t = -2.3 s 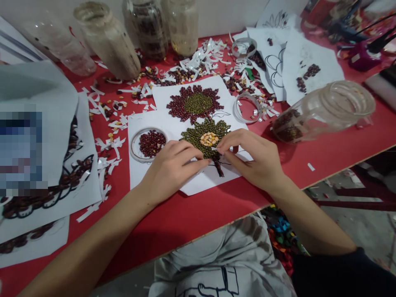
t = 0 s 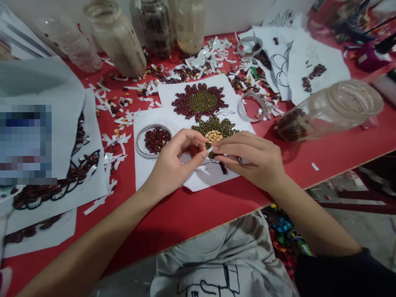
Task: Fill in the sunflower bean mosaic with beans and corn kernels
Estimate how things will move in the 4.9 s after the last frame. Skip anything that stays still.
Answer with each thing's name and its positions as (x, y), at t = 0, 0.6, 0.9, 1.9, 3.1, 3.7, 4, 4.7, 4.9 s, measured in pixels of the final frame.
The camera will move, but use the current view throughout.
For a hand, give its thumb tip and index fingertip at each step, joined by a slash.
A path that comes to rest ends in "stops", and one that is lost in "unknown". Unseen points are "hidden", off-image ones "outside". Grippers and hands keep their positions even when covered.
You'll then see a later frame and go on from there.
thin white double-sided tape strip: (209, 150) (214, 165) (215, 169) (219, 174) (226, 186) (212, 170) (217, 170) hidden hidden
left hand: (207, 153)/(204, 146) (212, 168)/(207, 164) (209, 168)/(208, 168) (212, 176)/(215, 176) (213, 180)/(209, 190) (207, 169)/(205, 178) (210, 175)/(210, 171) (209, 167)/(209, 175) (212, 162)/(212, 165)
right hand: (217, 158)/(212, 158) (229, 175)/(214, 179) (227, 176)/(217, 179) (224, 177)/(223, 180) (220, 185)/(223, 193) (213, 173)/(215, 180) (217, 175)/(215, 179) (233, 170)/(223, 172) (250, 158)/(241, 148)

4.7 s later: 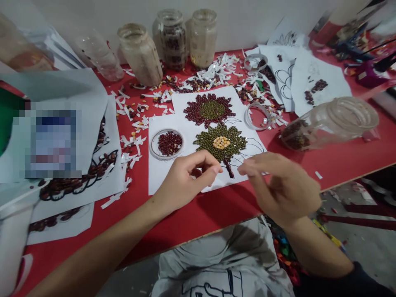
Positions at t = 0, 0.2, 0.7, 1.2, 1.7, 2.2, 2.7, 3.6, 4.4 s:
left hand: (219, 169)/(219, 176) (223, 164)/(222, 167) (232, 190)/(215, 184) (221, 182)/(216, 178) (220, 181)/(219, 181) (223, 187)/(216, 184) (224, 186)/(210, 186) (218, 183)/(203, 184) (219, 184)/(203, 191)
right hand: (243, 172)/(234, 172) (258, 162)/(250, 152) (232, 180)/(224, 186) (234, 185)/(225, 186) (245, 181)/(243, 196) (247, 181)/(245, 197) (230, 193)/(227, 188) (224, 193)/(227, 190) (232, 188)/(223, 190)

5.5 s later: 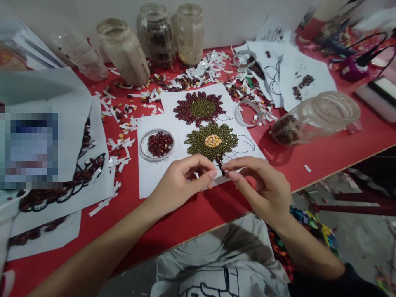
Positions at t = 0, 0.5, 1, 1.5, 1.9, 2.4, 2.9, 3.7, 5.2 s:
thin white double-sided tape strip: (224, 172) (226, 168) (213, 164) (212, 164) (222, 170) (224, 170) hidden hidden hidden
left hand: (216, 174)/(214, 178) (203, 167)/(205, 167) (209, 166)/(210, 170) (207, 167)/(209, 169) (207, 166)/(204, 168) (207, 166)/(209, 163) (203, 176)/(210, 167) (210, 165)/(219, 151) (208, 167)/(222, 156)
right hand: (230, 176)/(225, 171) (232, 171)/(224, 168) (221, 178)/(215, 175) (219, 178)/(214, 179) (231, 174)/(220, 173) (231, 173)/(221, 172) (230, 172)/(218, 172) (228, 172)/(219, 169) (230, 170)/(221, 167)

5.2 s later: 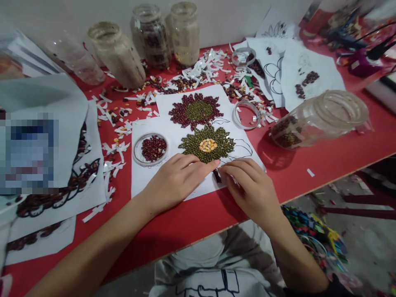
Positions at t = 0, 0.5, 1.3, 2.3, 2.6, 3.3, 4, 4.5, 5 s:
left hand: (202, 173)/(216, 162) (201, 172)/(216, 160) (199, 171)/(217, 161) (210, 174)/(230, 166) (201, 175)/(217, 159) (171, 183)/(178, 171) (195, 173)/(194, 174) (192, 176)/(188, 179) (197, 178)/(193, 177)
right hand: (226, 176)/(217, 173) (226, 175)/(216, 173) (225, 174)/(215, 171) (228, 174)/(219, 174) (225, 173)/(217, 172) (225, 174)/(217, 172) (227, 174)/(219, 169) (226, 175)/(218, 173) (229, 178)/(215, 181)

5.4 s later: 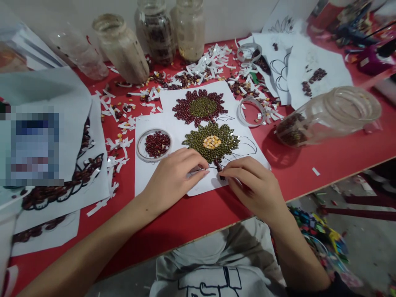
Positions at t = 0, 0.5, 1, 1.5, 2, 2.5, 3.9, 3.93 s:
thin white double-sided tape strip: (220, 174) (213, 167) (212, 164) (214, 166) (217, 171) (215, 173) (230, 169) (230, 169)
left hand: (208, 169)/(206, 172) (209, 168)/(212, 170) (209, 164)/(210, 169) (209, 166)/(211, 169) (209, 176)/(210, 172) (209, 184)/(212, 178) (205, 163)/(204, 170) (205, 163)/(204, 171)
right hand: (230, 175)/(219, 176) (225, 170)/(215, 170) (219, 168)/(213, 168) (217, 170)/(215, 172) (220, 176)/(218, 179) (217, 179)/(214, 182) (234, 171)/(229, 170) (233, 171)/(229, 171)

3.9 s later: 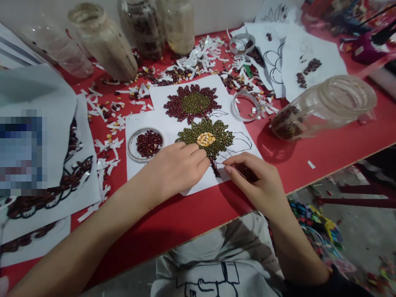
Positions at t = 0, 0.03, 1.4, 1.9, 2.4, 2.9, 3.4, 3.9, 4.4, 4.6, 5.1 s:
left hand: (199, 162)/(198, 169) (199, 162)/(198, 169) (193, 168)/(194, 170) (196, 170)/(199, 168) (193, 169)/(197, 170) (196, 169)/(198, 170) stops

